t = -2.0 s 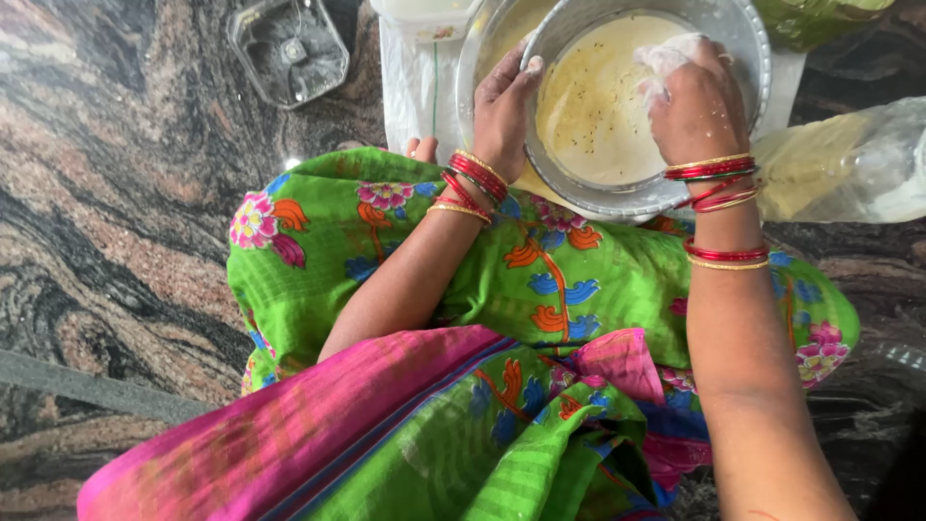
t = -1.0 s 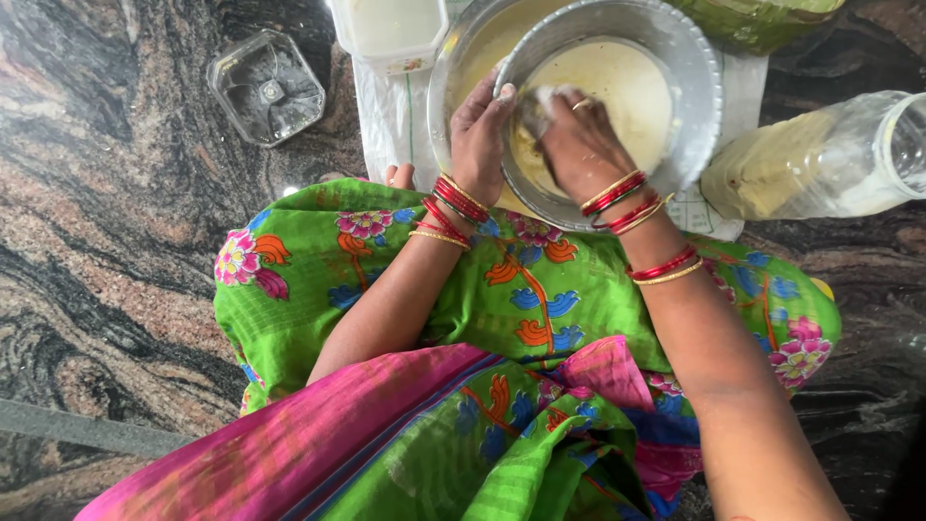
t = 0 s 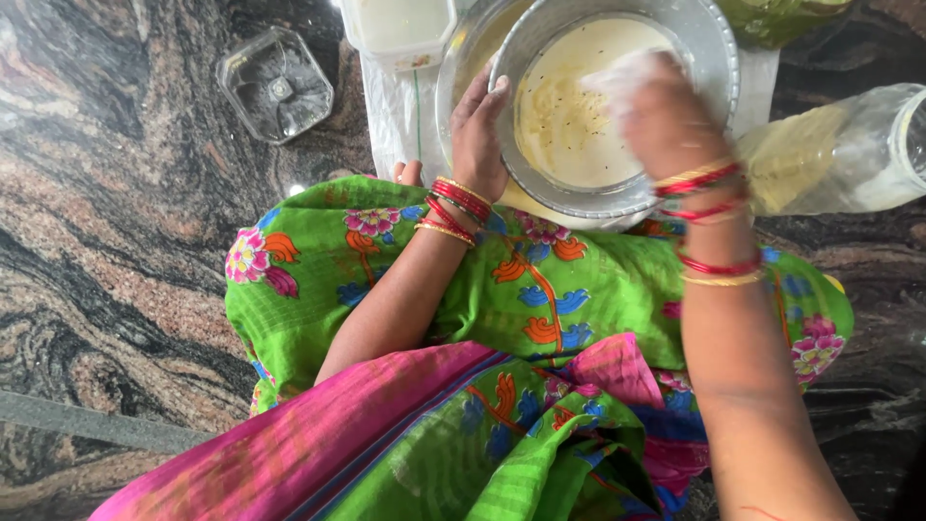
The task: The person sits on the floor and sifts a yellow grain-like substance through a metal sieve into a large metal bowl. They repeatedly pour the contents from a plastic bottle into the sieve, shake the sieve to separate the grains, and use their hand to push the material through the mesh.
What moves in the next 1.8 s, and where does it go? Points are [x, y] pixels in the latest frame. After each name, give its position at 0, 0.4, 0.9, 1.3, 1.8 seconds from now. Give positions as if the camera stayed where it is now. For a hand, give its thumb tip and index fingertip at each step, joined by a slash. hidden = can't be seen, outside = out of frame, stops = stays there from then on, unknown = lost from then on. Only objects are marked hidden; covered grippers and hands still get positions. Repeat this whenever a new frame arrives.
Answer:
round metal sieve: [612, 98] [613, 74] [632, 65] [637, 62] [693, 48]
left hand: [501, 92]/[498, 66] [487, 87]/[484, 62] [468, 70]/[473, 49] [475, 61]/[517, 27] [430, 56]/[441, 22]
right hand: [624, 105]/[609, 96] [709, 88]/[737, 10] [733, 70]/[730, 50] [735, 69]/[727, 49] [775, 70]/[771, 57]

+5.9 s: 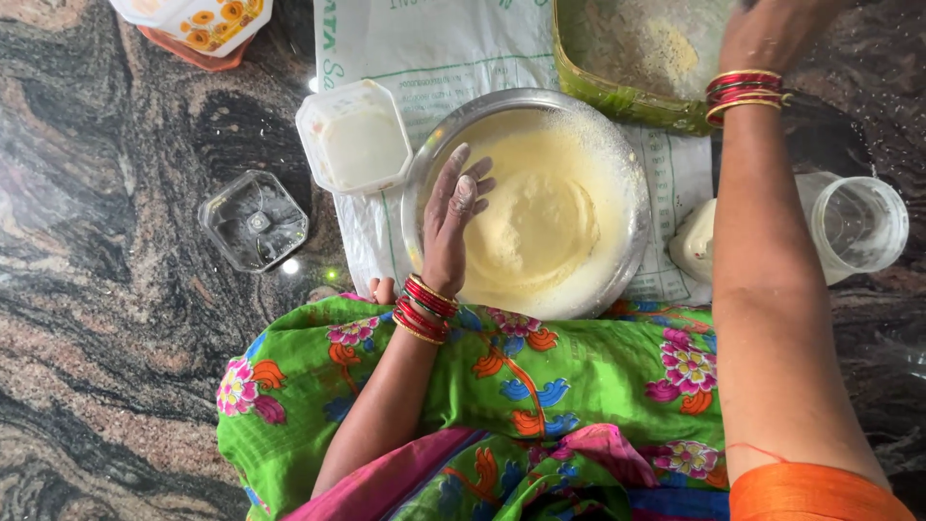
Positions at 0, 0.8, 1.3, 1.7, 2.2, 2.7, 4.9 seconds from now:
round metal sieve: hidden [523, 155] [402, 161] [393, 165] [378, 156] [349, 146] [505, 158]
left hand: [466, 188]/[464, 151] [469, 191]/[465, 163] [381, 191]/[365, 173] [373, 191]/[358, 175] [365, 189]/[339, 177] [337, 187]/[314, 169] [438, 185]/[433, 161]

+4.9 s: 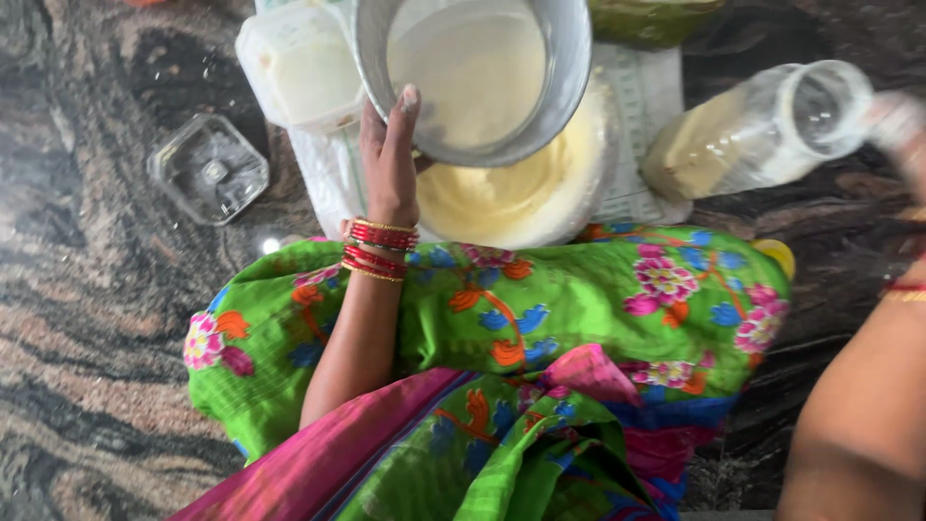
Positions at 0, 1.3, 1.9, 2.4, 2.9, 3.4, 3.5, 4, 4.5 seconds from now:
round metal sieve: [470, 65] [530, 108] [527, 111] [518, 106] [522, 98] [530, 112] [529, 91] [522, 101] [496, 86]
clear plastic flour bottle: [755, 133] [709, 80] [627, 80] [640, 62] [681, 91] [690, 77] [691, 58] [658, 80] [737, 83]
left hand: [405, 92]/[399, 76] [478, 147]/[476, 141] [488, 136]/[475, 136] [474, 133]/[461, 131] [474, 137]/[467, 128] [484, 140]/[481, 137] [483, 137]/[480, 134] [470, 139]/[471, 138] [445, 141]/[445, 129]

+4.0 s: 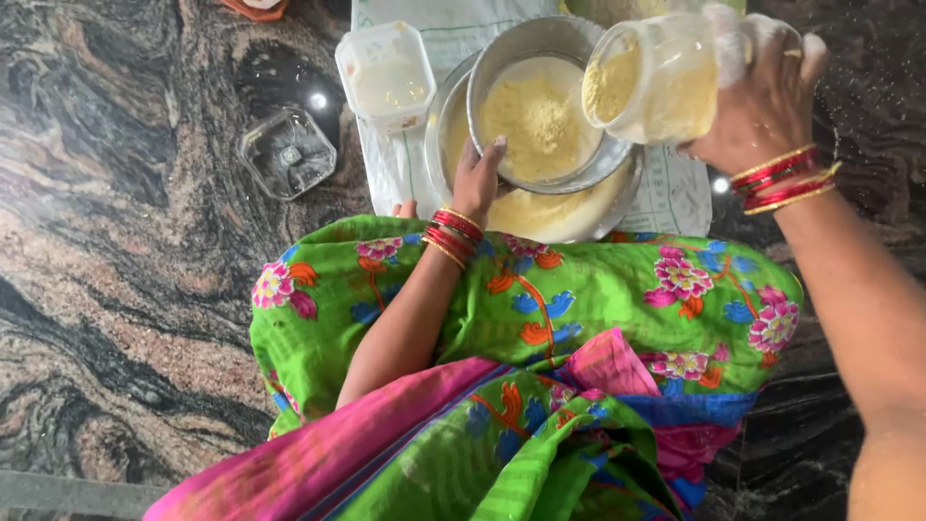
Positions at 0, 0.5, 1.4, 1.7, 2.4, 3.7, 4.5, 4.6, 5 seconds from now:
round metal sieve: [550, 106] [527, 89] [554, 124] [556, 107] [523, 78] [554, 101] [559, 89] [539, 100] [540, 95]
clear plastic flour bottle: [683, 80] [754, 97] [742, 98] stops
left hand: [498, 138]/[498, 139] [475, 136]/[476, 127] [485, 143]/[492, 156] [491, 139]/[496, 145] [490, 144]/[486, 135] [438, 109]/[451, 96] [414, 105]/[434, 90] [417, 105]/[444, 86] [416, 102]/[453, 85]
right hand: [678, 138]/[730, 12] [706, 134]/[765, 93] [538, 170]/[527, 120] [545, 138]/[531, 125] [594, 93]/[624, 45] [621, 129]/[619, 133] [625, 124]/[624, 124] stops

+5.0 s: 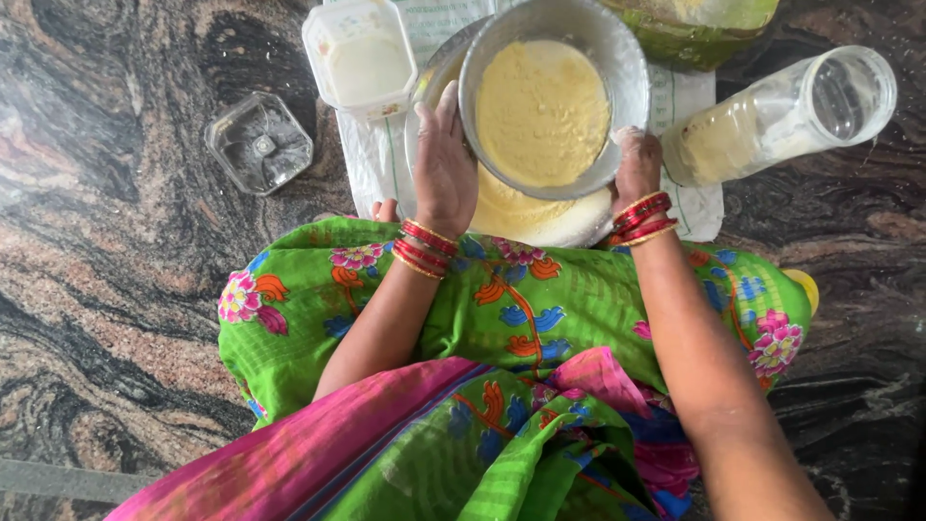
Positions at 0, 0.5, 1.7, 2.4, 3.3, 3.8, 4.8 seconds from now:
round metal sieve: [553, 97] [575, 89] [562, 93] [578, 89] [553, 100] [562, 103] [566, 94]
left hand: [416, 113]/[458, 87] [406, 114]/[450, 90] [418, 119]/[445, 86] [414, 119]/[437, 89] [427, 122]/[457, 93] [425, 122]/[447, 90] [406, 108]/[444, 80]

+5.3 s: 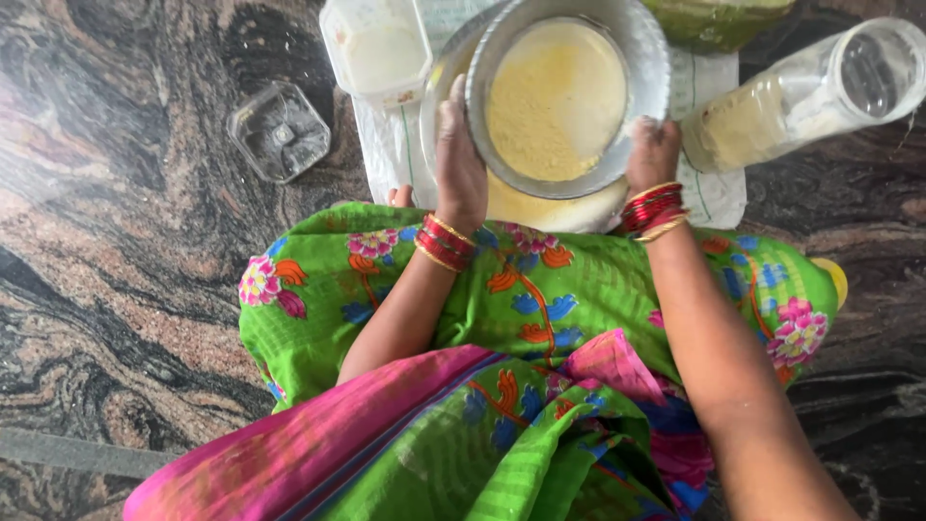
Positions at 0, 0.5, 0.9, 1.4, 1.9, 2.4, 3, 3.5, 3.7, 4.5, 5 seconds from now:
round metal sieve: [566, 93] [577, 81] [558, 93] [574, 84] [591, 67] [575, 83] [572, 82] [581, 82] [590, 84] [577, 80] [583, 78]
left hand: [434, 108]/[452, 74] [437, 108]/[461, 79] [440, 109]/[458, 82] [438, 106]/[465, 81] [431, 100]/[467, 78] [433, 97]/[487, 68] [415, 96]/[454, 69] [446, 101]/[471, 72] [437, 97]/[470, 73] stops
right hand: [647, 114]/[644, 114] [648, 115]/[644, 114] [636, 119]/[637, 115] [645, 121]/[646, 111] [651, 119]/[648, 111] [651, 117]/[654, 107] [652, 122]/[652, 111] [652, 118]/[657, 103] stops

